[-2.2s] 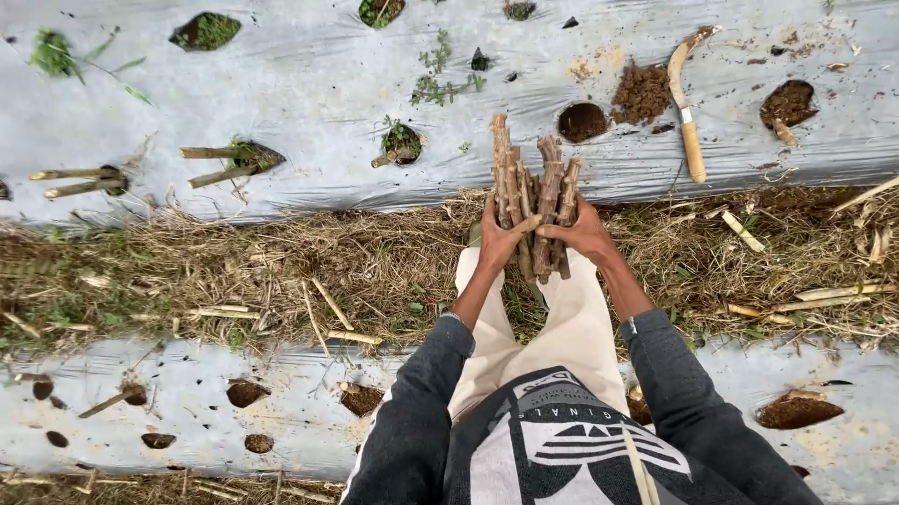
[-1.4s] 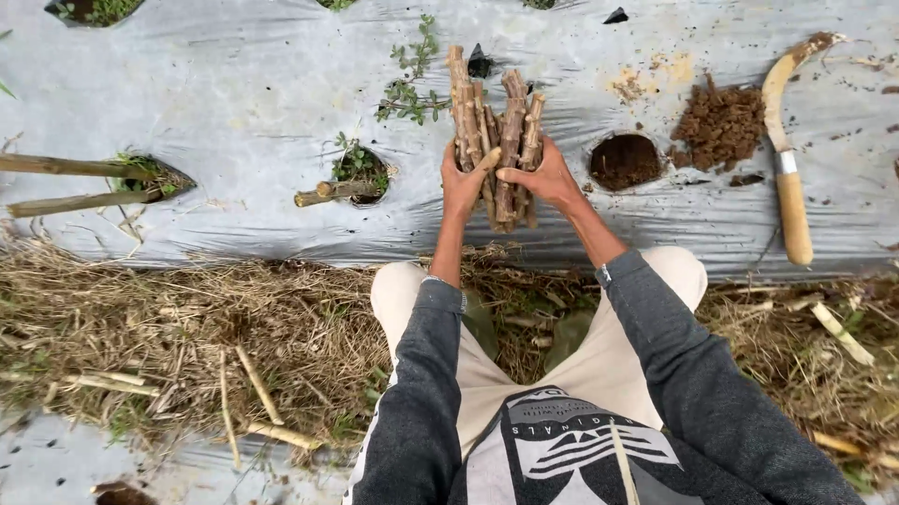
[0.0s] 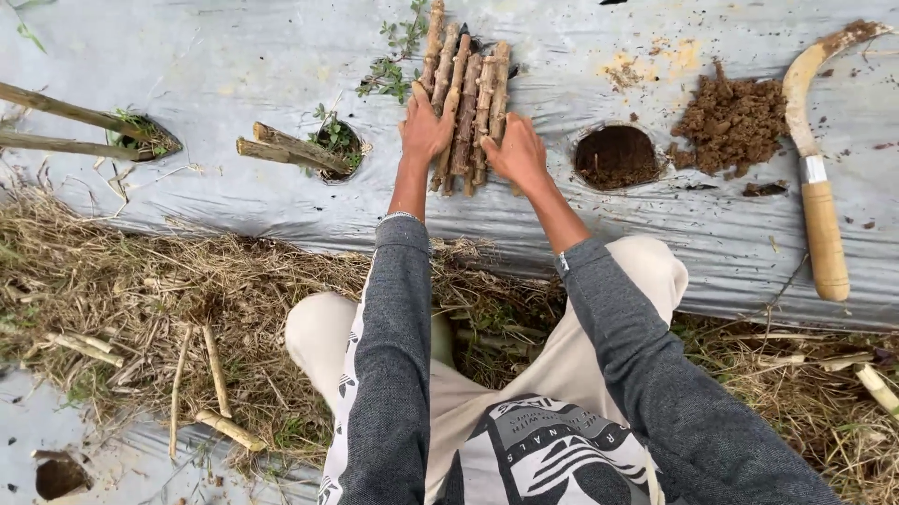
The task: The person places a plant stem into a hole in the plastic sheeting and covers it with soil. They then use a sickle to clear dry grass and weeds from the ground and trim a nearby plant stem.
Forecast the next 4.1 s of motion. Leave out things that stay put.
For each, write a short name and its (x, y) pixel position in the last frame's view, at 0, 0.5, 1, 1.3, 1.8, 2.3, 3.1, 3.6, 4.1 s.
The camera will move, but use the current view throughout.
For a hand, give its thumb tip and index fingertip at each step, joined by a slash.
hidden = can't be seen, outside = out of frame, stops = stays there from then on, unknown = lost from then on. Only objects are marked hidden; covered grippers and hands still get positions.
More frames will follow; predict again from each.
single knobby cassava stem cutting: (499, 95) (509, 120) (534, 137) (603, 160) (603, 177) (596, 167) (604, 178) stops
sickle with wooden handle: (813, 168) (813, 168) (813, 168) (813, 168) (813, 168) (813, 168) (813, 168) (811, 159) (782, 153)
left hand: (455, 91)/(411, 83) (488, 127)/(460, 90) (517, 137)/(515, 125) (567, 172)/(564, 174) (563, 191)/(570, 166) (561, 189)/(572, 163) (566, 192)/(575, 171) (586, 181)/(588, 168) (588, 182)/(588, 172)
right hand: (479, 142)/(509, 119) (492, 152)/(511, 138) (531, 164)/(540, 151) (587, 197)/(602, 186) (591, 208)/(617, 199) (587, 197)/(602, 178) (729, 179)/(735, 181) (787, 174)/(836, 162) (769, 165)/(798, 153)

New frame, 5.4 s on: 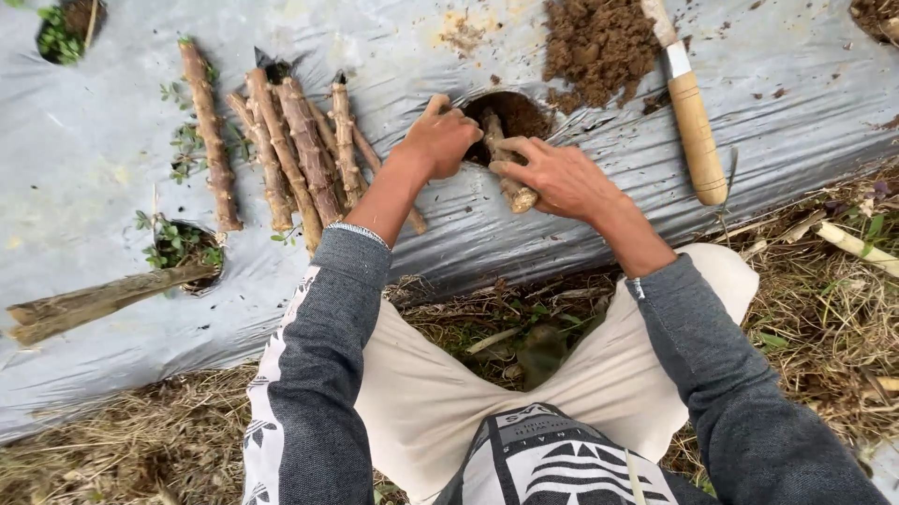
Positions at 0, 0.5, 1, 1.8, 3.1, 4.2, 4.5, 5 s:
pile of loose brown soil: (600, 46) (600, 46) (612, 34) (598, 26) (598, 26) (598, 26) (584, 16) (562, 29)
left hand: (450, 152)/(468, 148) (462, 132)/(469, 143) (619, 91)/(647, 22) (521, 131)/(548, 104) (461, 129)/(478, 118) (464, 116)/(489, 109) (499, 122)/(510, 61) (491, 131)/(506, 65)
right hand: (529, 187)/(494, 169) (560, 185)/(503, 140) (586, 142)/(631, 146) (595, 136)/(638, 140) (518, 136)/(519, 103) (539, 81)/(565, 83) (554, 54)/(605, 9) (538, 36)/outside

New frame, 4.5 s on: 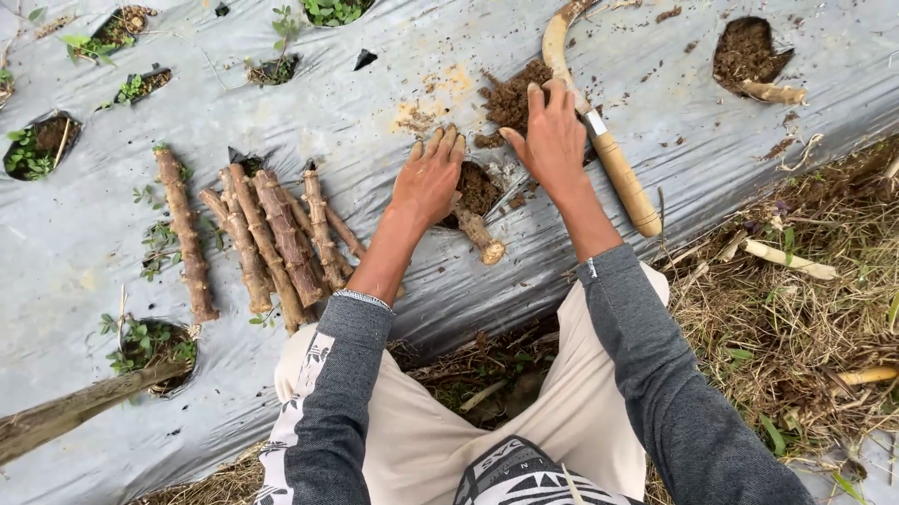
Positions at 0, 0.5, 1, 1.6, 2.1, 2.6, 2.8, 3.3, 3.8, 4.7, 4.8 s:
sickle with wooden handle: (596, 123) (596, 123) (596, 123) (593, 117) (614, 105) stops
pile of loose brown soil: (517, 98) (502, 109) (496, 126) (505, 149) (505, 149) (500, 155) (492, 162) (493, 160) (494, 163) (458, 194) (460, 193)
left hand: (460, 189)/(463, 138) (454, 197)/(460, 141) (450, 199)/(459, 145) (451, 206)/(460, 145) (454, 203)/(461, 142) (452, 201)/(462, 140) (453, 200)/(463, 141) (453, 202)/(463, 144) (440, 193)/(463, 143) (417, 191)/(424, 195) (417, 189)/(423, 195)
right hand: (499, 129)/(533, 91) (484, 116)/(506, 75) (493, 133)/(515, 87) (575, 148)/(578, 141) (591, 124)/(587, 105) (528, 90)/(541, 57) (513, 120)/(534, 111) (517, 130)/(530, 119) (512, 155)/(528, 120) (466, 196)/(456, 170) (463, 181)/(454, 165)

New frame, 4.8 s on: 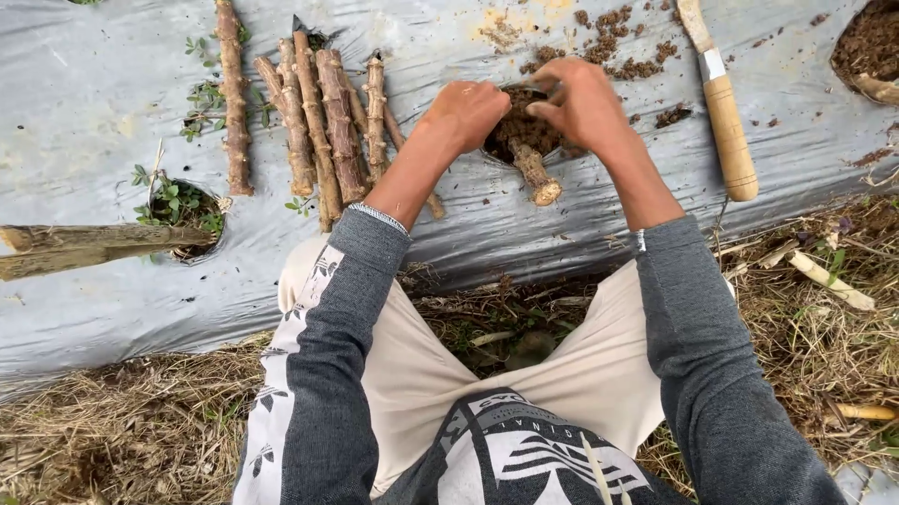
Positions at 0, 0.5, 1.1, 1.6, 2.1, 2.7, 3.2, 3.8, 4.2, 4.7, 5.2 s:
pile of loose brown soil: (524, 123) (518, 124) (528, 115) (539, 119) (539, 119) (539, 119) (539, 119) (523, 115) (544, 116) (544, 116) (535, 115)
left hand: (477, 112)/(481, 120) (472, 118)/(479, 128) (496, 143)/(501, 137) (518, 153)/(518, 108) (523, 142)/(520, 105) stops
right hand: (533, 110)/(528, 90) (524, 120)/(523, 99) (541, 134)/(562, 102) (594, 40)/(635, 2) (580, 35)/(600, 11) (621, 58)/(658, 38) (595, 69)/(627, 42) (545, 95)/(539, 91) (634, 97)/(670, 93) (610, 86)/(641, 76) (557, 109)/(568, 80)

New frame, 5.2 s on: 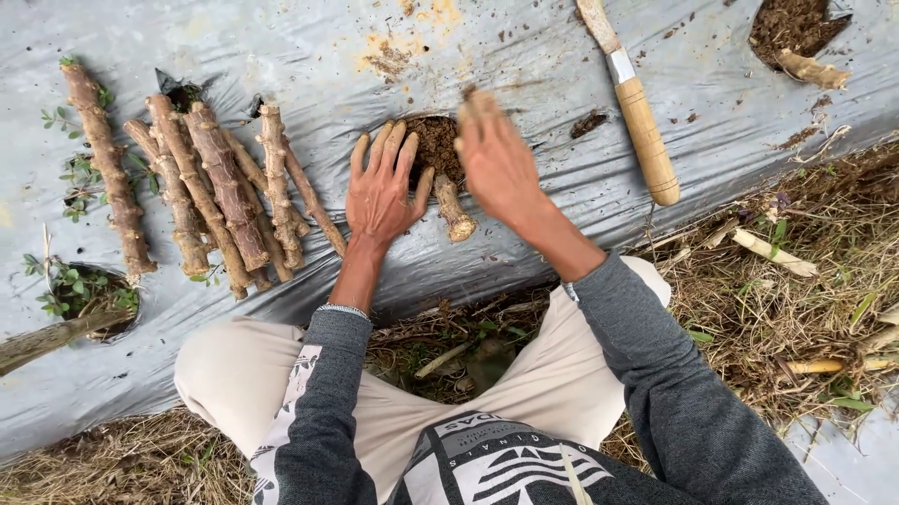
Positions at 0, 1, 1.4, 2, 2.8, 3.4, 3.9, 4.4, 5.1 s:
pile of loose brown soil: (437, 144) (437, 149) (437, 149) (424, 161) (437, 152) stops
left hand: (433, 169)/(414, 132) (430, 171)/(410, 135) (405, 167)/(405, 130) (395, 176)/(403, 144) (408, 176)/(414, 143) (394, 175)/(415, 160) (442, 163)/(438, 150) (402, 187)/(443, 146) (426, 192)/(429, 159)
right hand: (456, 139)/(465, 104) (476, 178)/(465, 157) (472, 175)/(469, 175) (439, 157)/(422, 144) (465, 140)/(444, 140) (477, 148)/(472, 135) (490, 148)/(493, 129) (472, 154)/(477, 135) (476, 181)/(479, 163)

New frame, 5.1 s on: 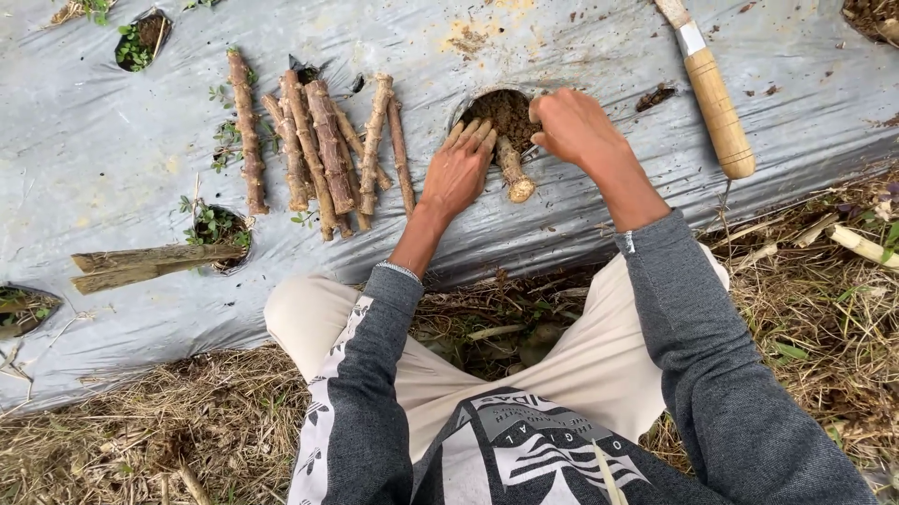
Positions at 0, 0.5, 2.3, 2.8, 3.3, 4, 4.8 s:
bundle of cassava stem cuttings: (330, 149) (330, 149) (330, 149) (330, 149) (295, 145) (301, 145) (361, 199)
sickle with wooden handle: (691, 39) (691, 39) hidden (340, 184) (351, 121) (361, 140) (408, 281)
left hand: (491, 158)/(496, 129) (489, 163)/(488, 143) (453, 153)/(456, 141) (368, 209)/(355, 196) (317, 156)/(300, 149) (347, 199)/(326, 178) (391, 360)/(378, 350)
right hand: (538, 144)/(542, 128) (527, 149)/(523, 139) unknown

